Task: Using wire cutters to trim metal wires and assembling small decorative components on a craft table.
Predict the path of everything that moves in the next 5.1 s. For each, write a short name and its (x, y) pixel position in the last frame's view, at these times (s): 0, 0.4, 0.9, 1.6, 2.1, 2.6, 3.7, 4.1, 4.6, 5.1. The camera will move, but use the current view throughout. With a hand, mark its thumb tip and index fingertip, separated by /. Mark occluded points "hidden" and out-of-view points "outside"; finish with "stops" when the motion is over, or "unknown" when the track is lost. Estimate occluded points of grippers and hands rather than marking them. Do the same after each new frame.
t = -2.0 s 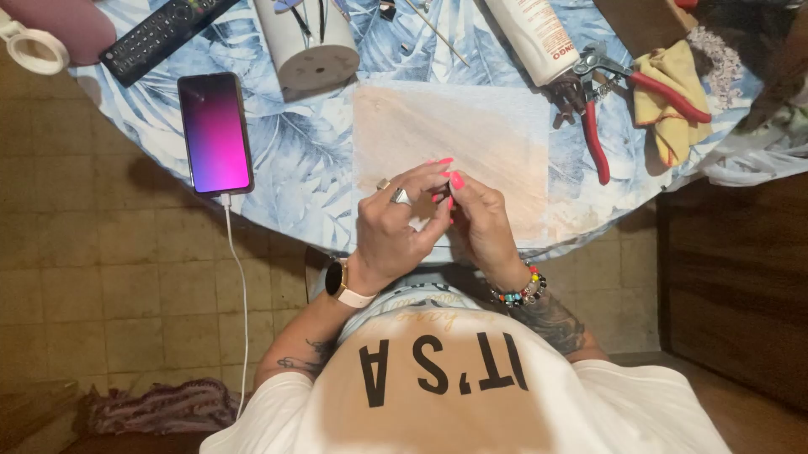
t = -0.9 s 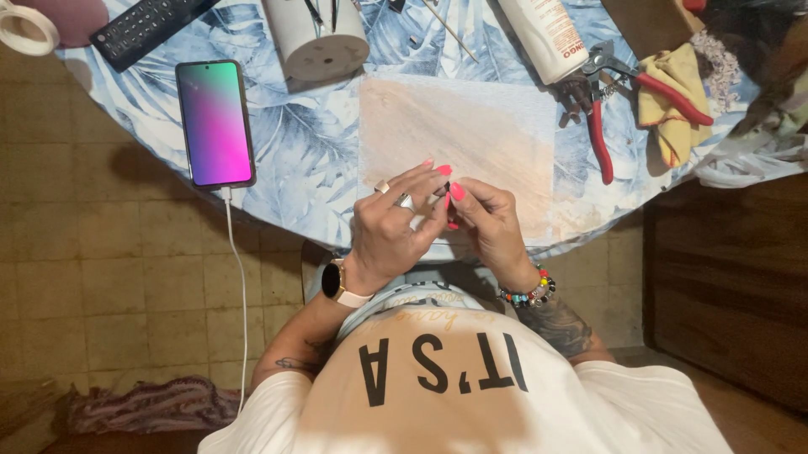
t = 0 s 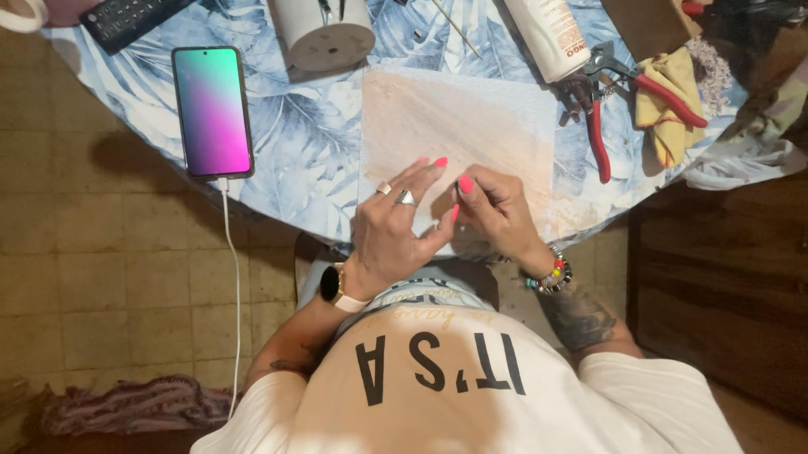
small black tile piece: (456, 192) hidden hidden hidden hidden hidden (492, 189) (494, 183) (492, 183) hidden
left hand: (453, 212)/(444, 173) (453, 234)/(447, 184) (453, 241)/(444, 183) (460, 244)/(448, 183) (461, 250)/(447, 186) (460, 255)/(445, 185) (482, 200)/(495, 183) (481, 190)/(483, 183) (481, 195)/(484, 187) (472, 204)/(473, 195)
right hand: (460, 181)/(455, 209) (515, 185)/(525, 191) (518, 191)/(526, 190) (522, 187)/(529, 192) (392, 87)/(408, 94) (488, 170)/(497, 167) (496, 182)/(489, 208) (502, 175)/(490, 203) (500, 174)/(492, 198) (487, 172)/(488, 186)

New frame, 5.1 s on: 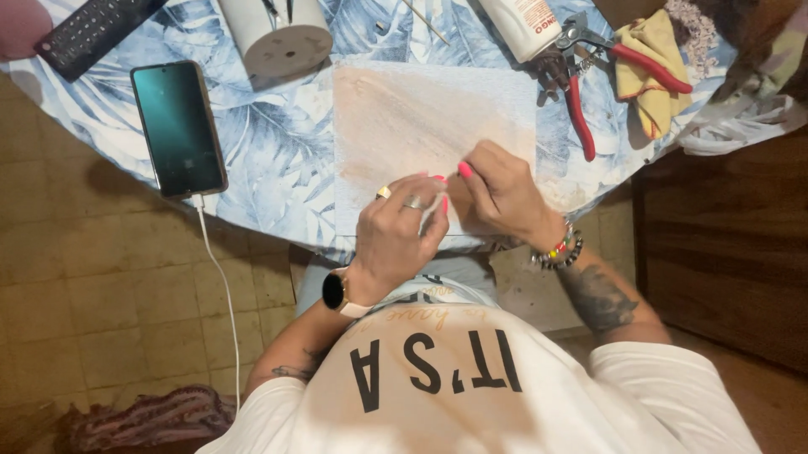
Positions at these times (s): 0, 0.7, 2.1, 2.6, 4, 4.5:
left hand: (444, 201)/(443, 192) (448, 251)/(436, 201) (417, 214)/(412, 207) (429, 231)/(427, 201) (434, 271)/(424, 209) (434, 271)/(426, 209)
right hand: (459, 165)/(463, 179) (450, 175)/(463, 167) (431, 155)/(430, 161) (438, 161)/(440, 156) (384, 178)/(386, 169) (382, 176)/(382, 172)

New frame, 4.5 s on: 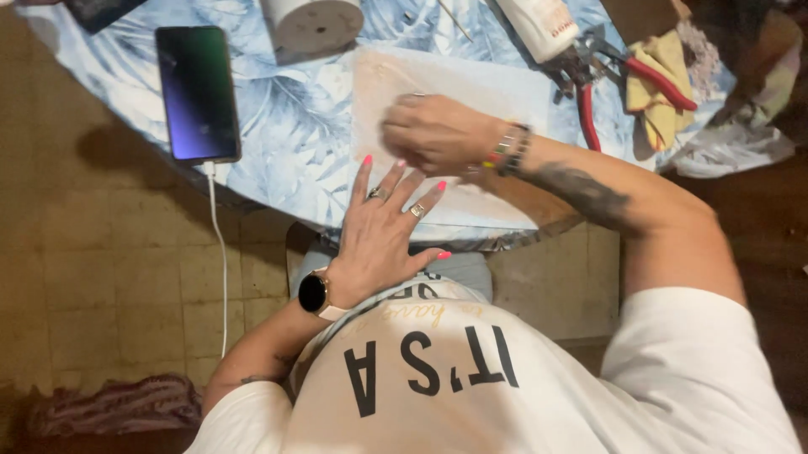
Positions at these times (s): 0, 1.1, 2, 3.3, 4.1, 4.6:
small black tile piece: hidden hidden (416, 46) (401, 54) (391, 69) (392, 63)
left hand: (442, 253)/(440, 190) (455, 215)/(443, 167) (410, 77)/(420, 60) (387, 53)/(397, 68) (383, 68)/(395, 97) (383, 70)/(395, 75)
right hand: (397, 156)/(398, 153) (478, 150)/(479, 154) (419, 54)/(414, 42) (413, 65)/(403, 49) (393, 69)/(398, 60) (394, 61)/(399, 50)

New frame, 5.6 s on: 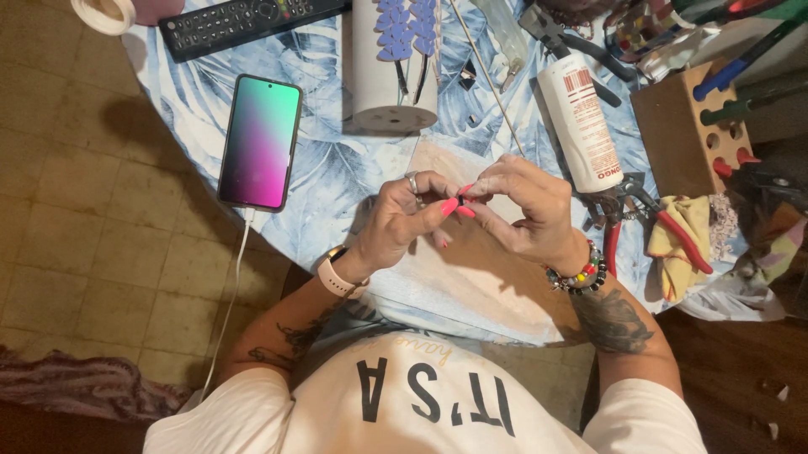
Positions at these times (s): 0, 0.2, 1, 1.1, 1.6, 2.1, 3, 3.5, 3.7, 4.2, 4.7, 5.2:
small black tile piece: (461, 201) (460, 204) (457, 205) (455, 205) (433, 116) (405, 94) stops
left hand: (450, 207)/(456, 203) (452, 209)/(459, 203) (450, 209)/(458, 205) (447, 210)/(455, 206) (405, 175)/(390, 139) (405, 161)/(368, 85) (408, 161)/(372, 89) (407, 161)/(372, 88) (407, 162)/(372, 87) (406, 162)/(390, 91) stops
right hand: (462, 203)/(469, 194) (457, 210)/(469, 197) (454, 209)/(467, 201) (454, 211)/(465, 200) (427, 122)/(443, 109) (400, 100)/(412, 86) (394, 98)/(403, 85) (395, 96)/(406, 84) (396, 97)/(407, 86) (397, 98)/(408, 87) (401, 105)/(411, 90) (403, 96)/(419, 88)

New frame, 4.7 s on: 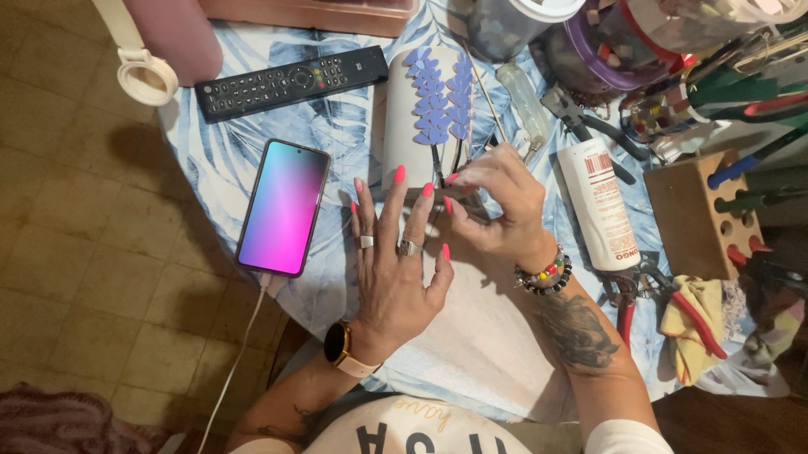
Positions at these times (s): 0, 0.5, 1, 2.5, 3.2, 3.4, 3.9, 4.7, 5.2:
left hand: (441, 248)/(432, 187) (442, 248)/(432, 188) (444, 248)/(433, 188) (441, 248)/(436, 190) (440, 249)/(427, 187) (440, 250)/(415, 187) (441, 250)/(413, 188) (430, 253)/(397, 182) (399, 134)/(385, 119)
right hand: (443, 199)/(453, 185) (445, 190)/(460, 182) (441, 192)/(462, 178) (439, 187)/(456, 179) (439, 189)/(462, 178) (435, 198)/(456, 185) (431, 204)/(450, 188) (562, 122)/(526, 109) (520, 139)/(480, 129)

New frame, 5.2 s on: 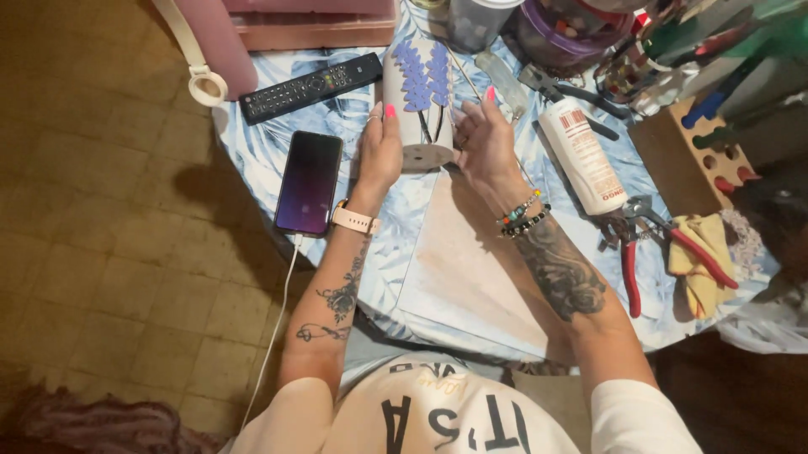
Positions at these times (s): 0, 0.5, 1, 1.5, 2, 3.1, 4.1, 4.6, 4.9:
small black tile piece: (429, 139) (462, 148) (452, 158) (439, 154) (428, 153) (425, 151) (413, 161) stops
white pot with lavender mosaic: (419, 101) (464, 71) (451, 87) (424, 87) (417, 84) (413, 82) (426, 90) stops
left hand: (391, 109)/(383, 104) (429, 110)/(413, 64) (409, 105)/(421, 82) (381, 107)/(405, 80) (374, 108)/(388, 74) (363, 108)/(389, 77) (369, 106)/(413, 82) stops
right hand: (490, 99)/(464, 104) (553, 103)/(521, 69) (540, 102)/(500, 79) (557, 85)/(527, 99) (520, 101)/(512, 109) (460, 158)/(458, 163) (522, 106)/(531, 110) (531, 103)/(528, 106) (565, 92)/(523, 108)

